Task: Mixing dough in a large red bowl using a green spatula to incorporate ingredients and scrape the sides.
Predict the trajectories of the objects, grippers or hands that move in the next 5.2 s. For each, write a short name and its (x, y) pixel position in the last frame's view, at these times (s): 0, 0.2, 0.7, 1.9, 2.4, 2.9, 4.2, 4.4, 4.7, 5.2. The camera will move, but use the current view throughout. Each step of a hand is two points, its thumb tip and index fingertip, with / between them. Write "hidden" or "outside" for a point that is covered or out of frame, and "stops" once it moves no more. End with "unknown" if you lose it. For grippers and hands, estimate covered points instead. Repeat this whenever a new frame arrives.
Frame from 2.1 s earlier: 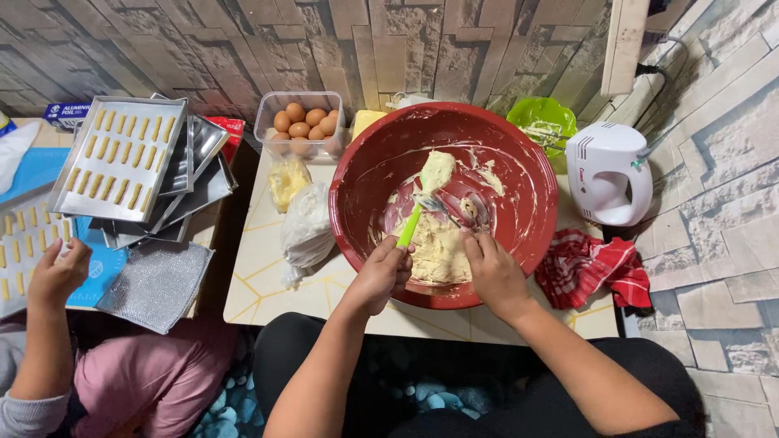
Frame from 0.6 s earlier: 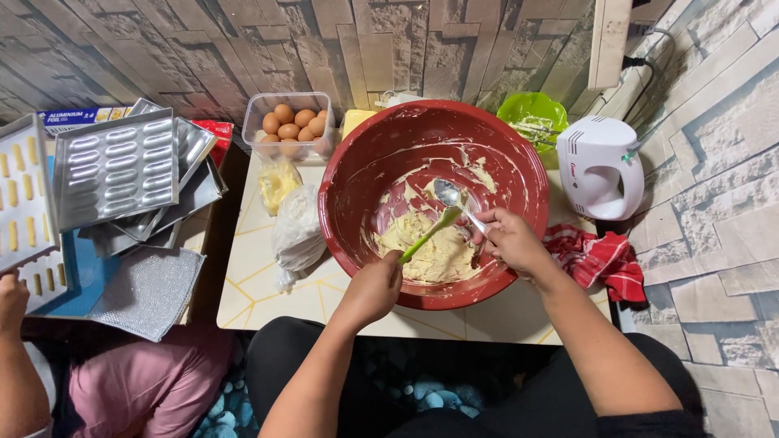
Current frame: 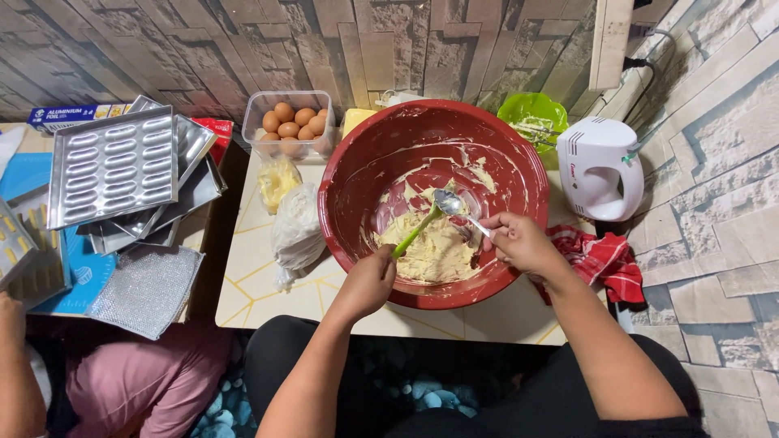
green spatula: (421, 225) (420, 220) (406, 202) (423, 204) (422, 210) (434, 225) (412, 199) (403, 197) (404, 196) (415, 200)
metal spoon: (466, 215) (465, 218) (446, 209) (470, 182) (462, 189) (468, 191) (472, 201) (468, 189) (442, 204) (468, 183)
left hand: (393, 263)/(397, 253) (391, 259)/(397, 249) (380, 245)/(397, 238) (388, 251)/(404, 245) (388, 254)/(405, 249) (397, 266)/(407, 259) (382, 249)/(394, 242) (382, 247)/(398, 245) (385, 248)/(400, 246) (391, 252)/(405, 250)
right hand: (493, 237)/(481, 225) (493, 238)/(480, 227) (483, 250)/(464, 235) (494, 228)/(484, 207) (484, 235)/(474, 212) (496, 224)/(482, 208) (503, 225)/(490, 208) (499, 233)/(487, 211) (476, 249)/(456, 223) (481, 232)/(476, 210)

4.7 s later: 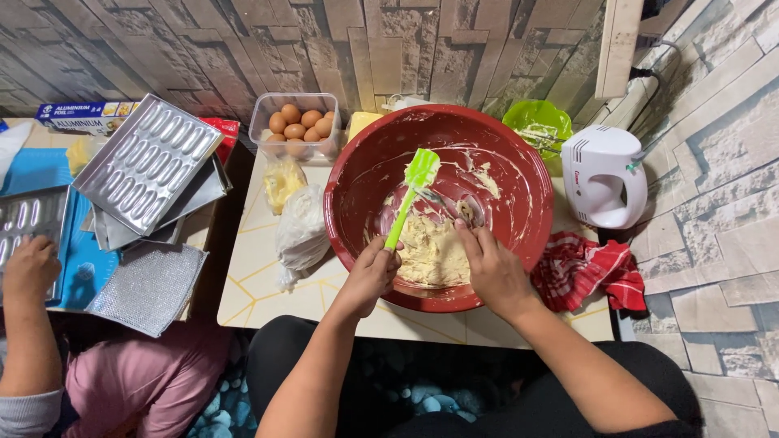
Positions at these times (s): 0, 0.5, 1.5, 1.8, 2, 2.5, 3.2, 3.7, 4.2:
green spatula: (409, 200) (420, 204) (443, 232) (441, 232) (436, 231) (429, 225) (418, 207) (434, 211) (436, 217)
metal spoon: (446, 208) (472, 187) (480, 201) (480, 201) (480, 203) (479, 206) (493, 190) (482, 180) (481, 186)
left hand: (389, 250)/(404, 248) (395, 254)/(409, 252) (404, 272)/(409, 260) (401, 270)/(408, 259) (400, 269)/(404, 256) (393, 267)/(399, 252) (383, 257)/(389, 240) (392, 257)/(400, 245) (396, 262)/(401, 245)
right hand: (479, 254)/(459, 227) (484, 237)/(480, 214) (505, 229)/(493, 210) (508, 229)/(495, 211) (508, 231)/(497, 213) (511, 234)/(497, 216) (517, 220)/(506, 207) (520, 214)/(504, 197) (520, 212)/(504, 198)

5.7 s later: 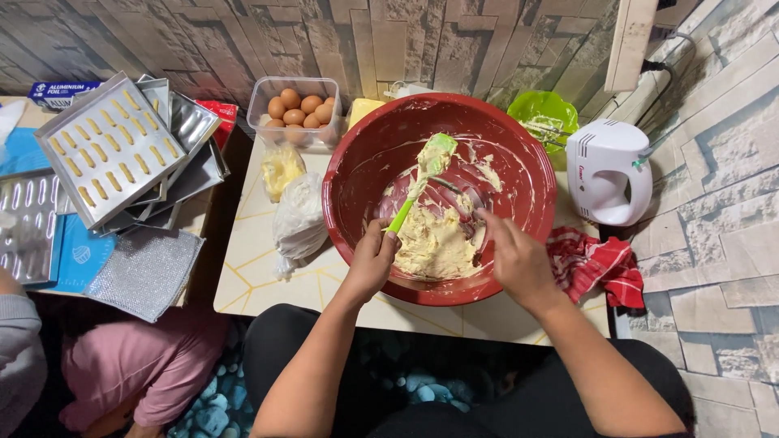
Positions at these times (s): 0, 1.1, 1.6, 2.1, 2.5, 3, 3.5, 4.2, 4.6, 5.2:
green spatula: (417, 187) (423, 195) (418, 192) (430, 217) (419, 197) (421, 196) (428, 203) (428, 216) (416, 196) (416, 188)
metal spoon: (460, 195) (464, 186) (494, 178) (483, 187) (472, 208) (446, 204) (469, 182) (476, 191) (489, 183) (455, 187)
left hand: (390, 232)/(397, 224) (387, 237)/(401, 226) (379, 237)/(391, 226) (388, 253)/(396, 238) (373, 244)/(383, 225) (383, 237)/(396, 226) (389, 242)/(404, 231) (390, 254)/(399, 236) (380, 241)/(387, 226) (386, 234)/(400, 219)
right hand: (501, 238)/(479, 212) (481, 233)/(473, 207) (512, 216)/(503, 189) (506, 214)/(496, 198) (504, 228)/(491, 215) (477, 248)/(456, 221) (489, 234)/(476, 199) (498, 217)/(489, 199) (513, 221)/(499, 194) (484, 243)/(467, 210)

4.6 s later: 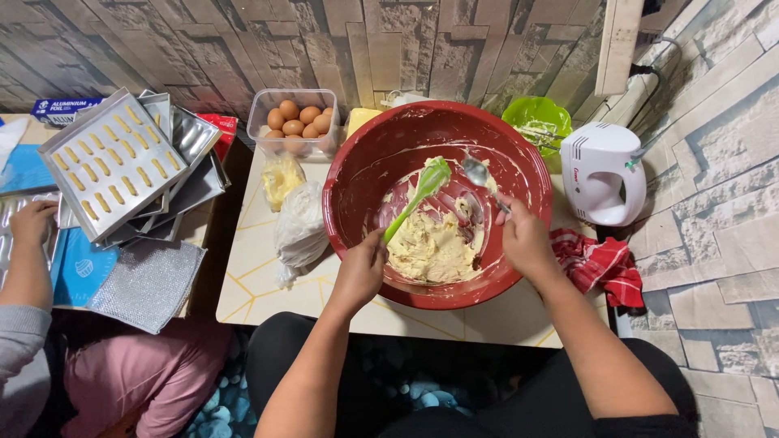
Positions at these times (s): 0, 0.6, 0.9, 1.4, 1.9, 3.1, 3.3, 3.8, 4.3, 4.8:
green spatula: (415, 202) (415, 193) (421, 198) (411, 192) (430, 201) (436, 215) (429, 207) (419, 198) (416, 193) (411, 189)
metal spoon: (487, 187) (453, 192) (469, 182) (488, 180) (478, 200) (468, 204) (465, 205) (455, 197) (449, 202) (451, 208)
left hand: (381, 246)/(387, 231) (386, 239)/(400, 225) (390, 241)/(403, 226) (382, 238)/(395, 224) (391, 246)/(402, 232) (394, 256)/(404, 235) (387, 253)/(397, 229) (388, 240)/(399, 228) stops
right hand: (511, 224)/(496, 198) (483, 247)/(466, 214) (483, 235)/(477, 208) (504, 231)/(496, 195) (496, 240)/(485, 213) (502, 227)/(488, 217) (503, 230)/(486, 219) (491, 230)/(474, 212) (491, 245)/(467, 216) (494, 243)/(472, 223)

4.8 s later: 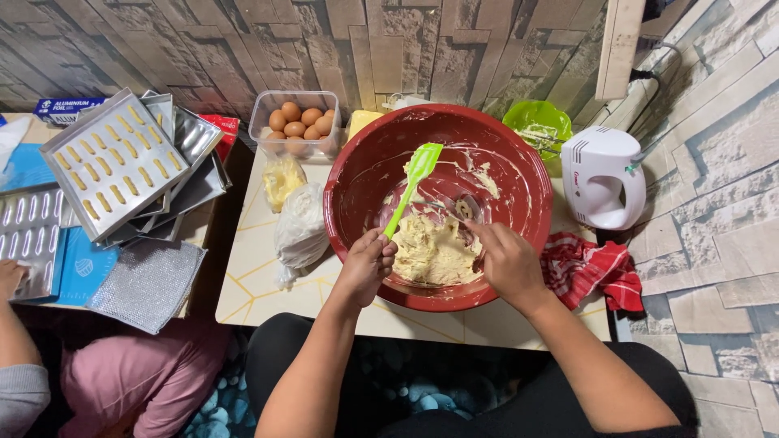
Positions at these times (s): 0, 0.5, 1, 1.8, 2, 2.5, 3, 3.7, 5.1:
green spatula: (409, 191) (427, 193) (420, 192) (416, 191) (410, 187) (412, 190) (423, 195) (414, 192) (418, 201)
metal spoon: (449, 211) (456, 210) (454, 197) (445, 209) (448, 211) (486, 189) (478, 191) (450, 212) (452, 208)
left hand: (384, 238)/(396, 229) (394, 244)/(408, 236) (397, 242)/(406, 241) (395, 240)/(401, 241) (395, 236)/(399, 240) (395, 240)/(406, 242) (400, 244)/(413, 248) (394, 238)/(409, 240) (402, 243)/(407, 244)
right hand: (492, 246)/(470, 226) (488, 241)/(469, 221) (490, 237)/(473, 216) (495, 241)/(468, 223) (501, 241)/(471, 223) (520, 223)/(500, 203) (513, 223)/(492, 204) (498, 242)/(472, 227) (495, 239)/(471, 223)

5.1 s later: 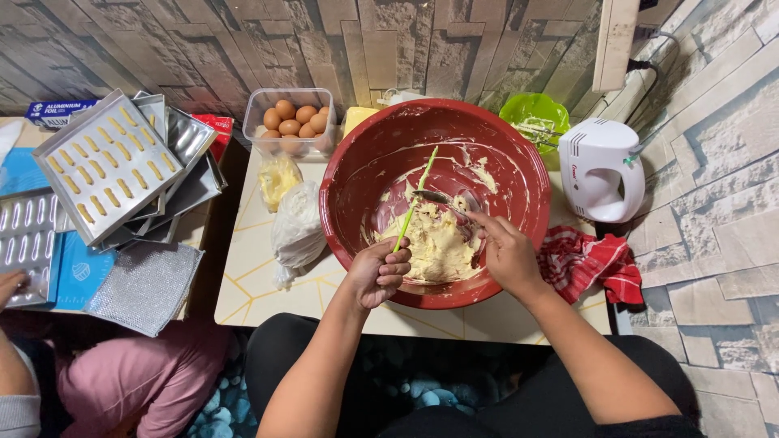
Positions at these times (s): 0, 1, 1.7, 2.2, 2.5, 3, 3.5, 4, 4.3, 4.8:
green spatula: (415, 198) (416, 194) (425, 196) (379, 173) (378, 171) (420, 191) (427, 192) (428, 193) (440, 195) (433, 195)
metal spoon: (449, 204) (464, 200) (449, 218) (468, 189) (461, 209) (489, 181) (469, 193) (475, 192) (506, 177) (491, 186)
left hand: (399, 240)/(405, 242) (397, 239)/(406, 243) (404, 241)/(412, 245) (372, 226)/(384, 228) (370, 224)/(383, 227) (392, 238)/(406, 238) (394, 237)/(412, 237) (394, 236)/(411, 237) (401, 239)/(418, 241) (396, 236)/(411, 237)
right hand: (493, 234)/(469, 219) (502, 235)/(484, 216) (485, 245)/(464, 230) (513, 231)/(488, 207) (503, 241)/(483, 226) (527, 218)/(507, 198) (510, 227)/(486, 206) (516, 224)/(494, 205) (539, 211)/(520, 189) (530, 216)/(508, 199)

